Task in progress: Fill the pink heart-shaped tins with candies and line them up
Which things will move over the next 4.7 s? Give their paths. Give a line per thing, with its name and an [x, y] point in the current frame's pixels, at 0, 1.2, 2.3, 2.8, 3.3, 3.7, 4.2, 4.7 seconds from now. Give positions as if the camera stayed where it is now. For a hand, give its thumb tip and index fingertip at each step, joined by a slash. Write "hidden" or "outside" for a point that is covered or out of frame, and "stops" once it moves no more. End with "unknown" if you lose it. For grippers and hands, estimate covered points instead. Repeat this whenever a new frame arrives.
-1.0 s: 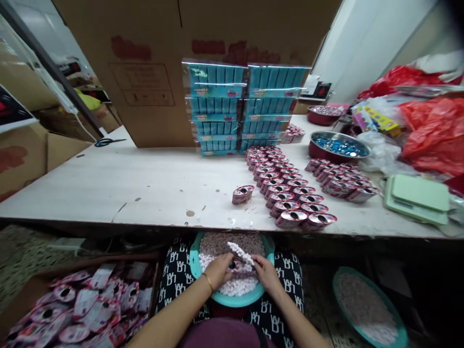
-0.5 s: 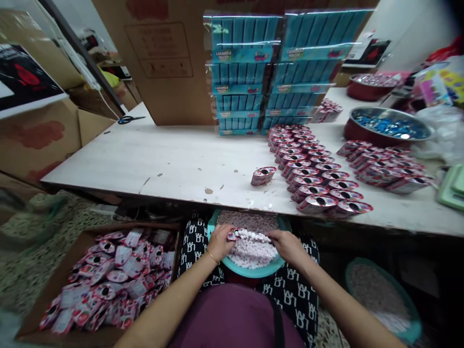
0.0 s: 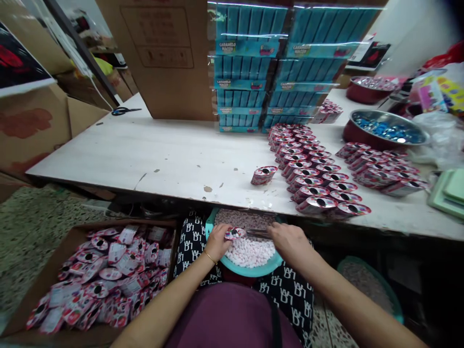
metal scoop: [258, 233] [248, 232] hidden [240, 236] [245, 237] [260, 232] [251, 233] [265, 235]
pink heart-shaped tin: [233, 234] [230, 234] [261, 182] stops
pink heart-shaped tin: hidden hidden hidden hidden hidden [219, 233] [231, 233] [224, 230]
left hand: [228, 241]/[233, 230] [227, 241]/[231, 230] [110, 300]/[105, 285] unknown

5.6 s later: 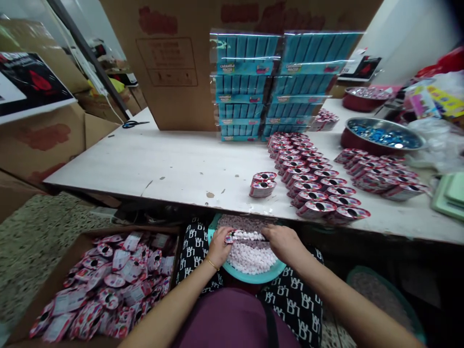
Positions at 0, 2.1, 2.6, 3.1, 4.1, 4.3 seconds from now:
metal scoop: [250, 237] hidden [257, 255] [251, 245] [262, 237] [265, 236]
pink heart-shaped tin: [228, 238] [263, 189] stops
pink heart-shaped tin: hidden hidden hidden [190, 257] [234, 238] [232, 237]
left hand: [229, 244]/[235, 231] [141, 267]/[134, 260] unknown

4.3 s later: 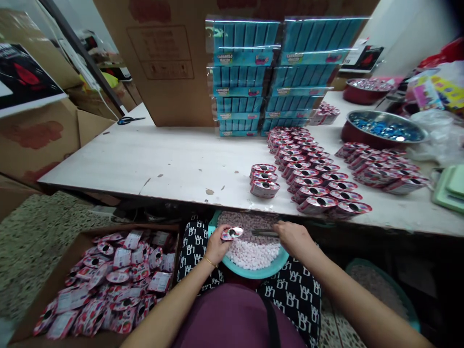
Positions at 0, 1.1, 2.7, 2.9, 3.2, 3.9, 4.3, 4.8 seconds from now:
metal scoop: [265, 232] hidden hidden hidden [248, 239] [253, 236] [263, 238] [246, 236]
pink heart-shaped tin: [232, 234] [234, 233] [262, 190] stops
pink heart-shaped tin: hidden hidden hidden [138, 275] [191, 239] [238, 236] [227, 230] [216, 228]
left hand: [229, 241]/[231, 228] [232, 239]/[235, 228] [134, 296]/[134, 287] [141, 276]/[134, 271] [187, 245]/[182, 234] [240, 243]/[244, 229] [226, 236]/[227, 224] [219, 231]/[216, 222]

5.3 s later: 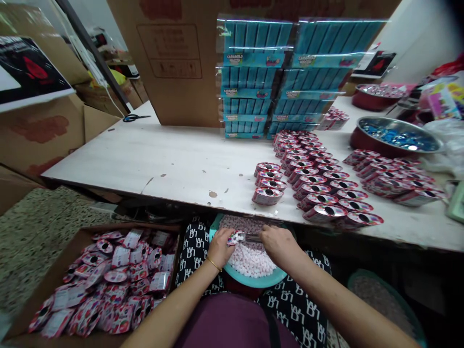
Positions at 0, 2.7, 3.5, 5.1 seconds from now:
metal scoop: [252, 238] [244, 247] [255, 237] [252, 234]
pink heart-shaped tin: [235, 238] [267, 195] stops
right hand: [266, 239]/[263, 242] [258, 251]/[250, 249] [274, 237]/[267, 239] [265, 235]/[263, 239]

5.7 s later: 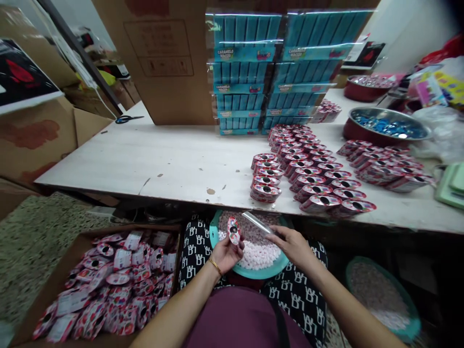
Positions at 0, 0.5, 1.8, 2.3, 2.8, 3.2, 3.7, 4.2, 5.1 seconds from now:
metal scoop: [258, 224] [239, 209] hidden hidden hidden [249, 230] [248, 229] [247, 237] [249, 228]
pink heart-shaped tin: [233, 231] [246, 223] hidden hidden [263, 186] stops
pink heart-shaped tin: hidden hidden hidden hidden [170, 274] [217, 238] [233, 234] [217, 232] [231, 232]
left hand: [232, 233]/[239, 232] [243, 222]/[246, 217] [116, 278]/[104, 268] [162, 283]/[159, 276] [158, 270]/[165, 257] [211, 232]/[214, 226] [231, 226]/[232, 222] [212, 226]/[212, 219] [226, 226]/[227, 221]
right hand: [268, 236]/[265, 231] [255, 219]/[250, 204] unknown

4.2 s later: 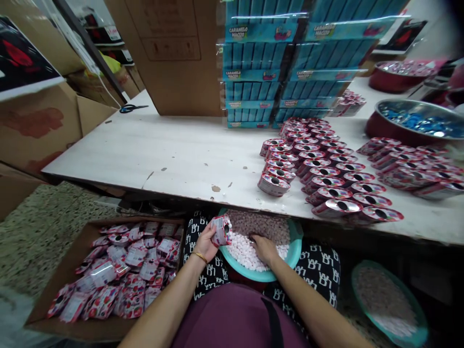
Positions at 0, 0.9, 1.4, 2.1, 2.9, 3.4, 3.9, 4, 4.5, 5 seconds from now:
metal scoop: [252, 237] [256, 232] [264, 230] [242, 216] [262, 237] [271, 246] [250, 236] [253, 237] [258, 232] [260, 233]
pink heart-shaped tin: [221, 230] [235, 231] [229, 228] [240, 232] hidden hidden [270, 194] stops
pink heart-shaped tin: hidden hidden hidden hidden hidden [176, 251] [171, 244] [170, 242] [226, 231] [246, 233]
left hand: [216, 225]/[217, 218] [230, 225]/[232, 221] [225, 223]/[223, 215] [234, 224]/[239, 223] unknown
right hand: [258, 244]/[255, 239] [273, 234]/[267, 237] [278, 237]/[276, 231] [247, 233]/[247, 229] unknown

